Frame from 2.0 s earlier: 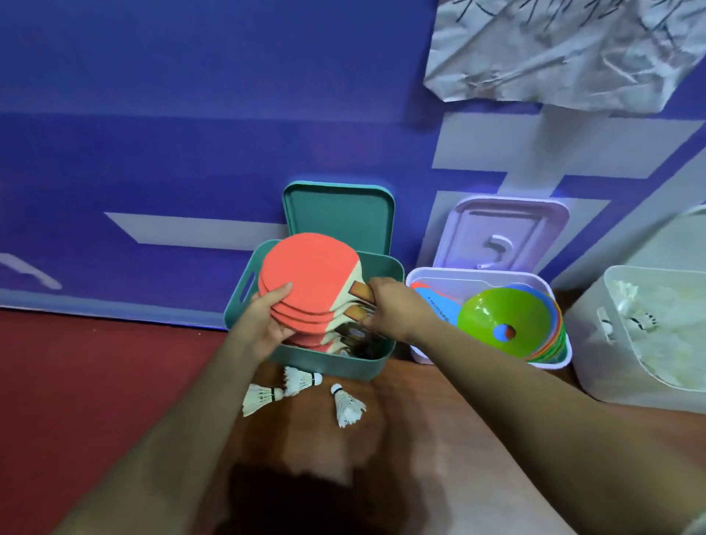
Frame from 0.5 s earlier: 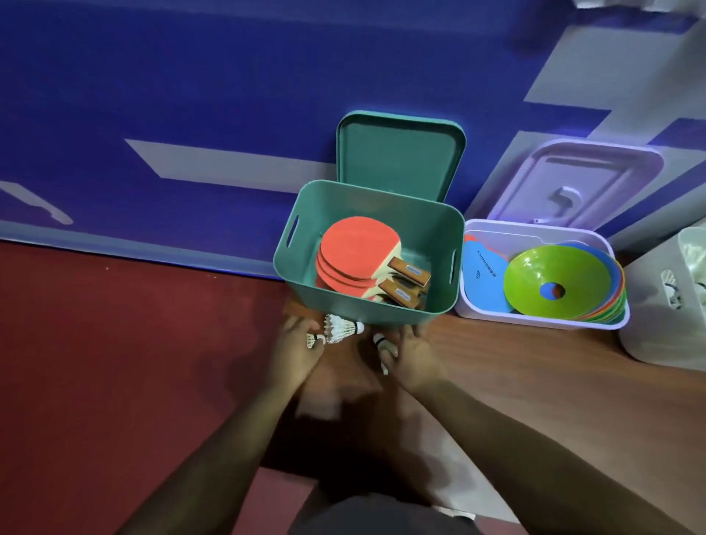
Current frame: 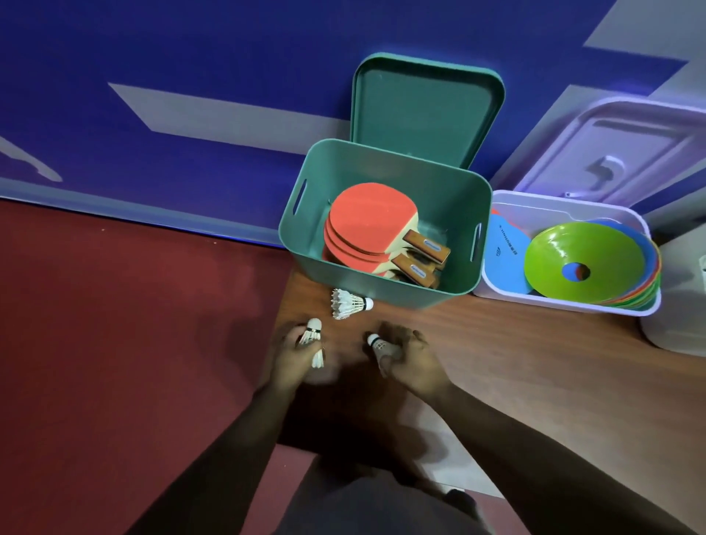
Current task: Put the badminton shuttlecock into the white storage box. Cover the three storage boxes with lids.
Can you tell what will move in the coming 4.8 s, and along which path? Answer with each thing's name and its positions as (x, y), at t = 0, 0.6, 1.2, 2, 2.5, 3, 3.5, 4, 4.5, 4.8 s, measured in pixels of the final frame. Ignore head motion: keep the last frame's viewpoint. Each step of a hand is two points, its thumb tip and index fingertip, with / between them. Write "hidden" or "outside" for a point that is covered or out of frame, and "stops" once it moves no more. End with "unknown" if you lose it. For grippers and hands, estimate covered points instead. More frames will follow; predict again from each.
white feather shuttlecock: (312, 342) (342, 351) (297, 352) (540, 360) outside outside hidden hidden hidden hidden
white feather shuttlecock: (382, 350) (351, 345) (300, 342) (552, 349) outside outside hidden hidden hidden hidden
white feather shuttlecock: (350, 303) (350, 303) (350, 304) (536, 326) outside outside hidden hidden hidden hidden
left hand: (321, 341)/(316, 334) (345, 365)/(341, 338) (311, 360)/(304, 335) (525, 368)/(531, 330) outside outside outside outside outside outside
right hand: (380, 353)/(388, 338) (346, 337)/(364, 327) (354, 312)/(344, 300) (580, 361)/(595, 360) outside outside outside outside outside outside

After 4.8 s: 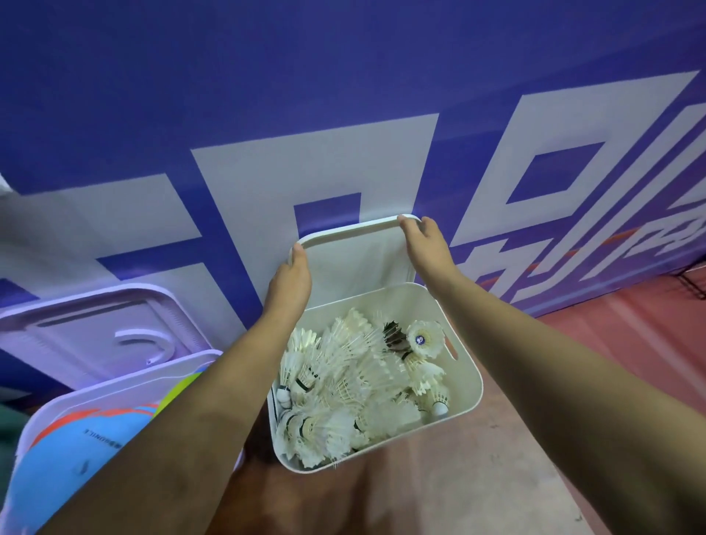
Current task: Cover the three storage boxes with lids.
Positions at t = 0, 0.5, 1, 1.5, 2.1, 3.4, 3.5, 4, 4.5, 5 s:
white box lid: (356, 263) (368, 281) (386, 343) (384, 371) (374, 365) (367, 366) (367, 367) (365, 365) (386, 357) (386, 357)
left hand: (294, 245)/(293, 264) (295, 310)/(297, 315) (286, 388)/(263, 400) (285, 411)/(285, 411) (294, 421)/(275, 439) (291, 384)/(265, 366) (288, 385)/(258, 364) (276, 394)/(253, 388) outside outside
right hand: (401, 215)/(408, 223) (438, 223)/(451, 226) (489, 347)/(475, 319) (491, 320)/(481, 295) (465, 332)/(464, 330) (449, 329)/(442, 306) (445, 329)/(438, 304) (434, 336)/(437, 306) (234, 433)/(255, 381) (101, 328)/(147, 290)

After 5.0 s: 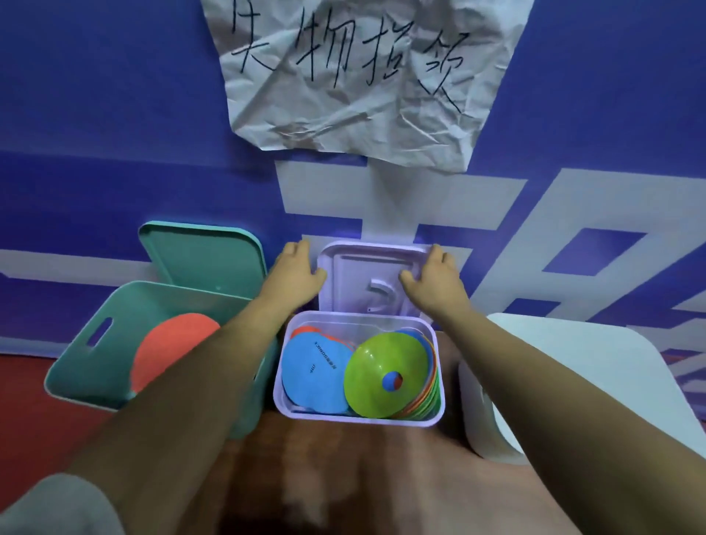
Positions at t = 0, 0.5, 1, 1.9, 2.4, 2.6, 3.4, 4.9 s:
purple box lid with handle: (372, 280) (365, 279) (366, 362) (365, 369) (363, 367) (362, 362) (363, 366) (376, 368)
left hand: (318, 268)/(305, 243) (317, 250)/(314, 256) (382, 438)/(381, 416) (302, 357)/(281, 344) (304, 359)/(286, 340) (302, 353)/(286, 337) (298, 364)/(296, 349) (159, 250)/(145, 234)
right hand: (404, 274)/(430, 257) (414, 240)/(422, 253) (432, 375)/(437, 360) (439, 364)/(449, 361) (435, 371)/(443, 362) (430, 358)/(437, 354) (428, 374)/(440, 357) (214, 254)/(250, 252)

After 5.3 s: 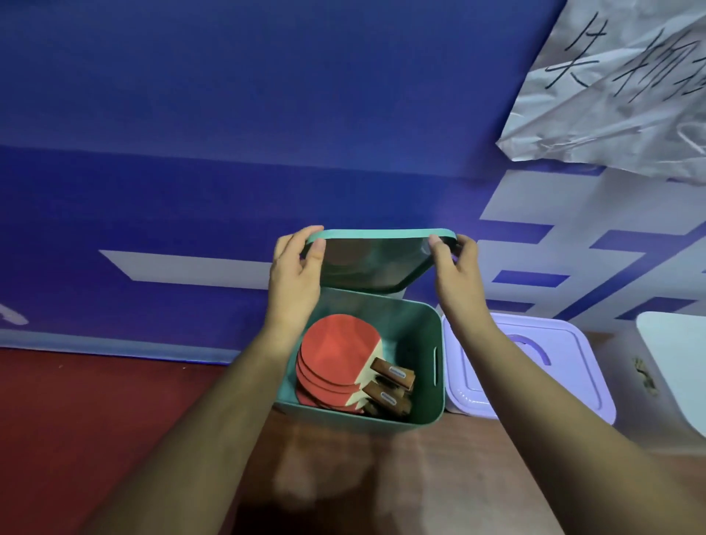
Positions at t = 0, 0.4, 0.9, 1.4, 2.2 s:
green box lid: (375, 257) (365, 312) (365, 377) (357, 357) (358, 352)
left hand: (317, 239)/(319, 229) (398, 383)/(396, 363) (269, 358)/(227, 337) (267, 362)/(261, 351) (270, 349)/(268, 356)
right hand: (436, 237)/(444, 236) (429, 325)/(410, 312) (464, 398)/(449, 363) (452, 377)/(452, 354) (443, 352)/(447, 346)

